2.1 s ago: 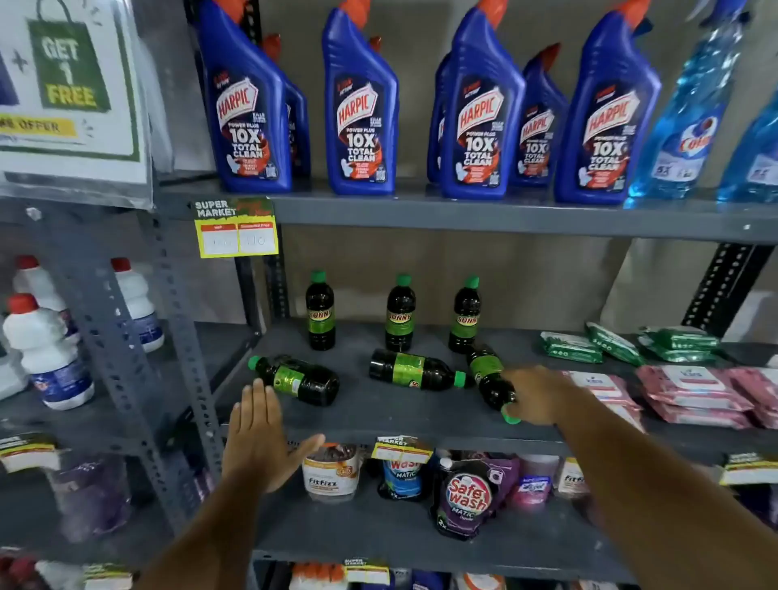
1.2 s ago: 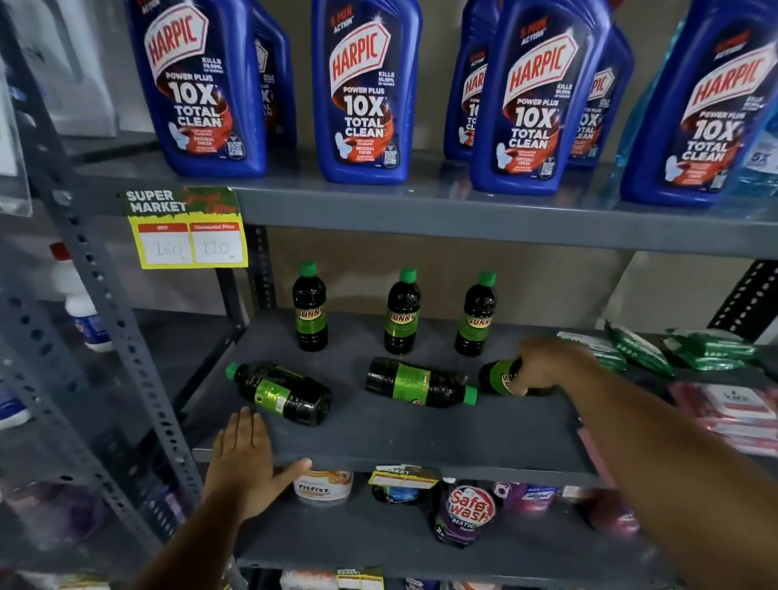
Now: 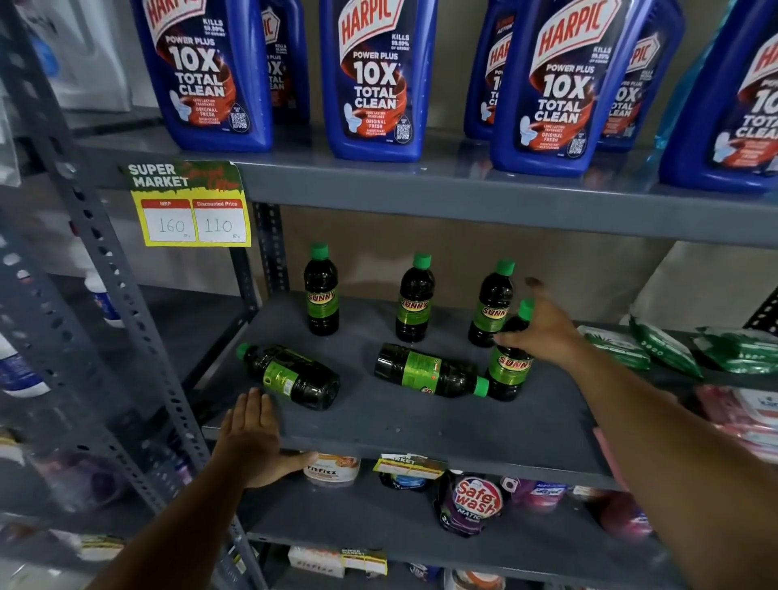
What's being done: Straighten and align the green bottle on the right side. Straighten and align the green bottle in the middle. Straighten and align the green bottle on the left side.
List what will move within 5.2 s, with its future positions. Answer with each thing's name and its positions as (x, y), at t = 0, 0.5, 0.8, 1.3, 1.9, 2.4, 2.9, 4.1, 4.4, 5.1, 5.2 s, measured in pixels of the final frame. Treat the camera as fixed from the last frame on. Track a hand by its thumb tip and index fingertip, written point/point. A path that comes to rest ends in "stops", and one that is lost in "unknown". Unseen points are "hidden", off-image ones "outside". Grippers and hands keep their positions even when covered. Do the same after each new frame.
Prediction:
dark Sunny bottle with green cap: (428, 373) (421, 370) (420, 371) (411, 353) (411, 345) stops
dark Sunny bottle with green cap: (291, 376) (291, 376) (291, 376) (291, 376) (291, 376) (291, 376) (285, 373) (290, 335) stops
left hand: (318, 452)/(262, 390) (315, 465)/(265, 391) (313, 469)/(265, 392) (313, 470)/(263, 392) (310, 472)/(265, 392) (312, 474)/(266, 392) (298, 470)/(259, 386) (287, 481)/(262, 386) (295, 466)/(262, 386) (270, 402)/(256, 376) (269, 401)/(257, 377)
right hand: (494, 339)/(521, 288) (437, 394)/(425, 347) (422, 396)/(416, 351) (416, 340)/(413, 336) (390, 396)/(425, 383) (357, 390)/(399, 354) (286, 403)/(307, 350) (280, 376)/(309, 347) (289, 377)/(313, 344) (335, 400)/(355, 368) (378, 395)/(421, 380)

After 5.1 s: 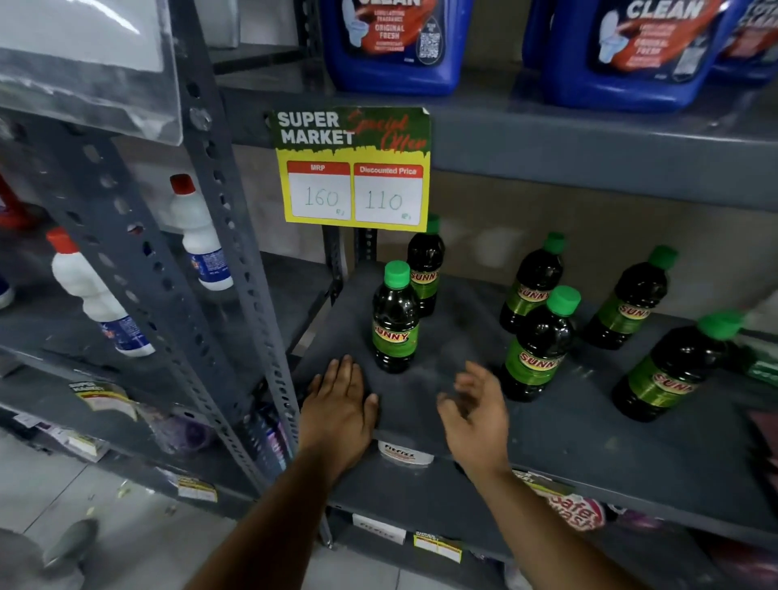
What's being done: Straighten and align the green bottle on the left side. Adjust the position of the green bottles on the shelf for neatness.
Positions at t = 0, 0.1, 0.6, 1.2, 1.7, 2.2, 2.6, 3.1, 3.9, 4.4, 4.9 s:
dark Sunny bottle with green cap: (672, 369) (672, 369) (672, 369) (672, 368) (679, 423) (686, 427) stops
dark Sunny bottle with green cap: (539, 347) (539, 347) (540, 354) (542, 392) (542, 392) (542, 392) (542, 392) (542, 392) (542, 392) (538, 399) (536, 395)
dark Sunny bottle with green cap: (395, 320) (395, 320) (395, 320) (395, 320) (395, 320) (395, 320) (396, 321) (398, 369) stops
left hand: (370, 392)/(352, 360) (371, 392)/(352, 361) (371, 393)/(352, 360) (372, 395)/(350, 362) (373, 395)/(351, 366) (369, 387)/(351, 353) (367, 385)/(350, 351) (364, 386)/(354, 354) (354, 382)/(334, 352) (347, 442)/(333, 399) (351, 437)/(340, 406)
right hand: (440, 398)/(466, 366) (491, 399)/(545, 389) (499, 392)/(539, 366) (627, 378)/(711, 366) (621, 452)/(663, 430) (435, 457)/(456, 403) (384, 353)/(403, 308) (384, 402)/(403, 357) (438, 402)/(477, 335) (555, 406)/(561, 330) (686, 404)/(719, 360)

